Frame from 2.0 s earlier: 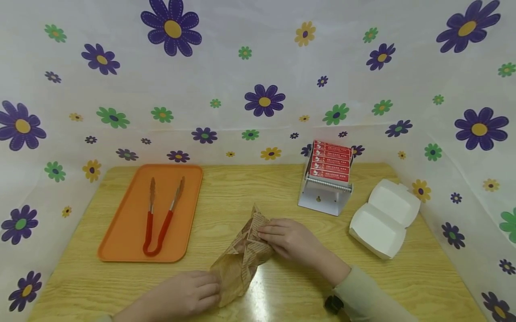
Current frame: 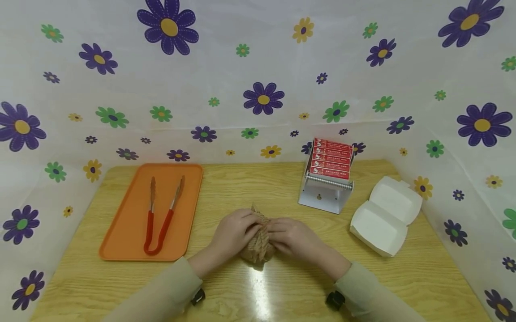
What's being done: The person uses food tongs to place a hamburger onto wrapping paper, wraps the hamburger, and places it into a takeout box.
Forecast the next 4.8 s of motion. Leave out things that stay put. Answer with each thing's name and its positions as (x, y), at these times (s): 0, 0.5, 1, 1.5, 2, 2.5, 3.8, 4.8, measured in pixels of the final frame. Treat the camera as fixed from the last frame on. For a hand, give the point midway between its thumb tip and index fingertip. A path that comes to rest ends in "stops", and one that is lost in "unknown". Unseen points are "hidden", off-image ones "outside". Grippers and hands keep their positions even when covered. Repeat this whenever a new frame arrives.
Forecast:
left hand: (265, 222) (263, 222) (266, 239) (269, 244) (264, 246) (264, 251) (267, 252) unknown
right hand: (268, 238) (268, 236) (270, 238) (271, 233) (274, 234) (281, 226) (315, 174) (312, 174)

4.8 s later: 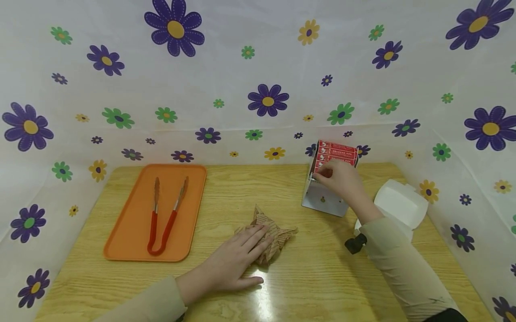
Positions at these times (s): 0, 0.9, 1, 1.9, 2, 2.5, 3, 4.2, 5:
red sticker label: hidden hidden hidden hidden hidden hidden hidden (336, 174) (371, 189)
right hand: (316, 176) (316, 176) (316, 176) (318, 175) (317, 176) (317, 175) (318, 174) (346, 170) (395, 192)

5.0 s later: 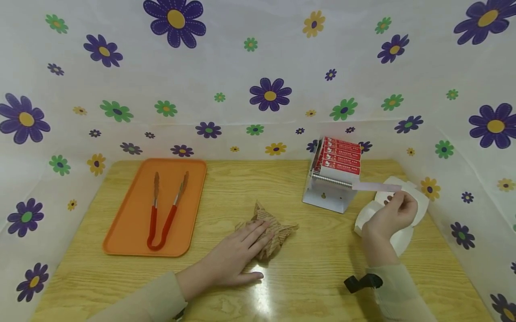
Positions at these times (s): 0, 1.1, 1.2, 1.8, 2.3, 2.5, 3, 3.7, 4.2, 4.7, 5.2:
red sticker label: (376, 187) (287, 200) (283, 203) (265, 216) (266, 221) stops
right hand: (397, 190) (289, 196) (286, 199) (281, 214) (283, 220) (283, 223) (283, 230) (279, 241) (281, 244) (280, 247) (279, 237)

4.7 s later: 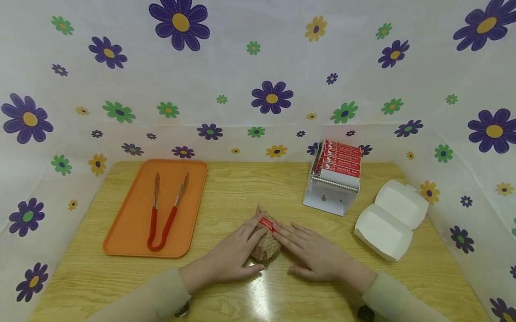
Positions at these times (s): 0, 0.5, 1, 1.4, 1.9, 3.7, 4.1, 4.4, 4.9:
hamburger in brown wrapping paper: (264, 239) (265, 239) (266, 238) (265, 236) (266, 236) (266, 233) (265, 233) (261, 232) (256, 230)
white clamshell takeout box: (392, 219) (392, 219) (392, 219) (392, 219) (392, 219) (410, 222) (403, 210) (367, 207) (324, 225)
left hand: (268, 243) (263, 237) (262, 235) (264, 236) (264, 236) (265, 234) (262, 232) (259, 231) (254, 230)
right hand: (281, 248) (280, 239) (279, 236) (282, 232) (349, 208) (428, 232) (422, 221) (386, 214) (347, 223)

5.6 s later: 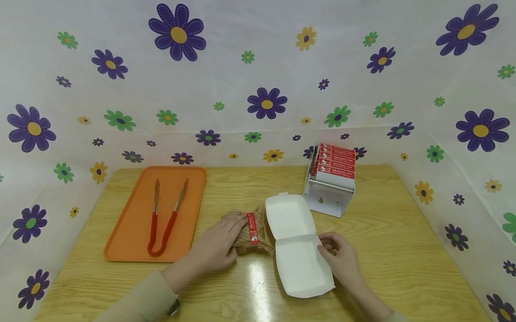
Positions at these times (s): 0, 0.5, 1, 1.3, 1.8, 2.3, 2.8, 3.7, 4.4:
hamburger in brown wrapping paper: (248, 233) (241, 229) (235, 226) (234, 226) (231, 222) (248, 219) (266, 227) (279, 232) (281, 234)
red sticker label: (252, 228) (247, 226) (241, 223) (238, 222) (236, 216) (252, 215) (272, 225) (287, 230) (290, 232)
white clamshell takeout box: (297, 241) (288, 235) (283, 228) (279, 226) stops
left hand: (243, 230) (238, 228) (236, 228) (232, 226) (230, 221) (247, 221) (266, 229) (280, 236) (280, 240)
right hand: (318, 240) (310, 233) (304, 227) (300, 225) (299, 223) (295, 215) (284, 216) (293, 221) (296, 223)

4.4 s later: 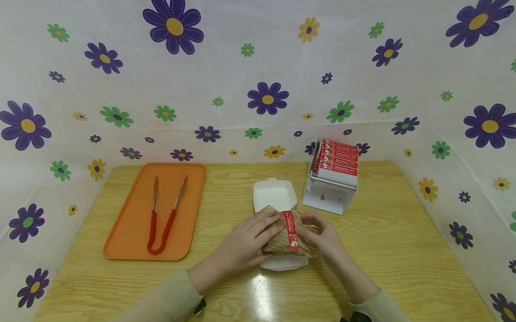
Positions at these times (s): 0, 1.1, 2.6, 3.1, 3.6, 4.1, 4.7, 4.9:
hamburger in brown wrapping paper: (282, 233) (275, 231) (273, 231) (272, 231) (272, 231) (272, 231) stops
red sticker label: (291, 231) (281, 229) (279, 230) (279, 230) (279, 230) (279, 229) stops
white clamshell takeout box: (279, 223) (273, 212) (269, 210) stops
left hand: (281, 239) (270, 233) (268, 237) (269, 238) (270, 237) (269, 236) (267, 231) (266, 230)
right hand: (298, 221) (291, 223) (292, 220) (289, 234) (287, 226) (285, 228) stops

